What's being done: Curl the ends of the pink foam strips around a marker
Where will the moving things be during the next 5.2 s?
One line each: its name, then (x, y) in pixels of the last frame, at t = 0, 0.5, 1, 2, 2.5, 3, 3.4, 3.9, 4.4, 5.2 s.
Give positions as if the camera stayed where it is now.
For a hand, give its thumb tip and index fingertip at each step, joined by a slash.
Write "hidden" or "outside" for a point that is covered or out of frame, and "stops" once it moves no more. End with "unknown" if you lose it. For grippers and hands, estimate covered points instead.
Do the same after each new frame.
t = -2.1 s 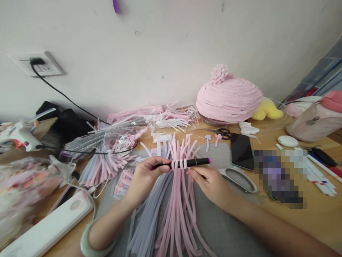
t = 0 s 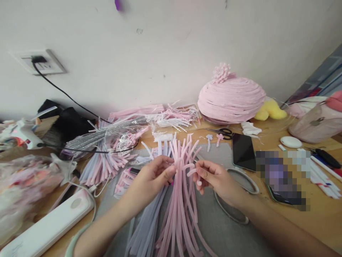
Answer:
curled pink strip: (190, 170) (186, 171) (191, 177) (188, 171) (188, 179) (189, 180) (188, 180) (185, 179) (184, 174) (184, 169)
left hand: (174, 166)/(175, 166) (186, 177)/(186, 181) (186, 183)/(188, 191) (189, 189)/(187, 180) (194, 195)/(189, 177) (194, 190)/(189, 182) (191, 184)/(188, 183) (187, 178)/(188, 179) (185, 180)/(183, 173) (175, 174)/(181, 160)
right hand: (196, 168)/(197, 174) (194, 172)/(195, 176) (194, 173)/(195, 177) (195, 179)/(193, 180) (189, 188)/(193, 179) (187, 190)/(190, 188) (187, 190)/(191, 191) (196, 187)/(183, 177) (190, 180)/(189, 180) (195, 170)/(192, 170)

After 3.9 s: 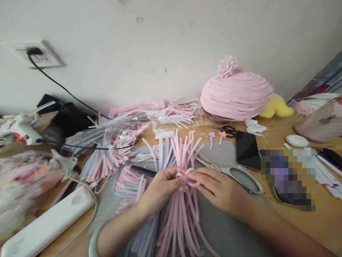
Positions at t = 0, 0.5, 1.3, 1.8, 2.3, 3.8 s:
curled pink strip: (188, 178) (186, 173) (186, 168) (190, 183) (188, 176) (184, 187)
left hand: (190, 177)/(190, 178) (188, 180)/(186, 172) (177, 172)/(183, 158) (175, 178)/(192, 174) (185, 171)/(184, 162) (185, 178)/(181, 177)
right hand: (198, 187)/(185, 176) (192, 179)/(192, 179) (198, 169)/(194, 169) (196, 187)/(186, 177) (197, 187)/(194, 187) (300, 203)/(290, 197)

